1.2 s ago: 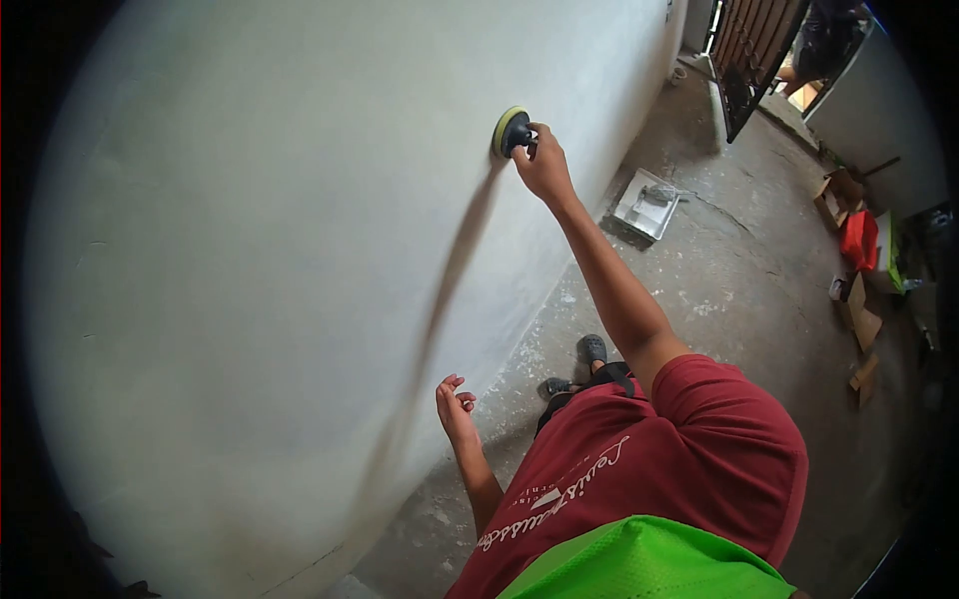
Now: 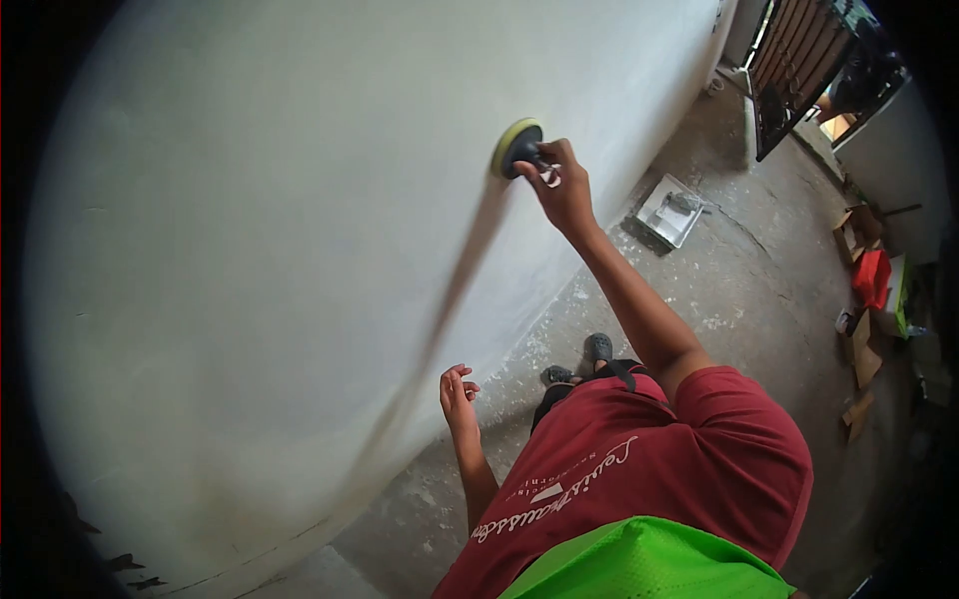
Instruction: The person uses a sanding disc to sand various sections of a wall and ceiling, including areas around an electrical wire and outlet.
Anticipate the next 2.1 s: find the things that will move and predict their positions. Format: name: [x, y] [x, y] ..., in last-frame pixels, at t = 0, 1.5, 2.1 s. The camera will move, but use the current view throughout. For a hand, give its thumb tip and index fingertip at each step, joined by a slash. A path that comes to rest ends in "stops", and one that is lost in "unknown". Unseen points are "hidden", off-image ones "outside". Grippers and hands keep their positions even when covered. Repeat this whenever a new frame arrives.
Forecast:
round sanding disc with black handle: [518, 148] [408, 447] [404, 488]
left hand: [451, 373]/[462, 368] [417, 494]/[400, 462] [418, 498]/[420, 482]
right hand: [525, 158]/[547, 149] [428, 455]/[417, 454] [420, 489]/[420, 497]

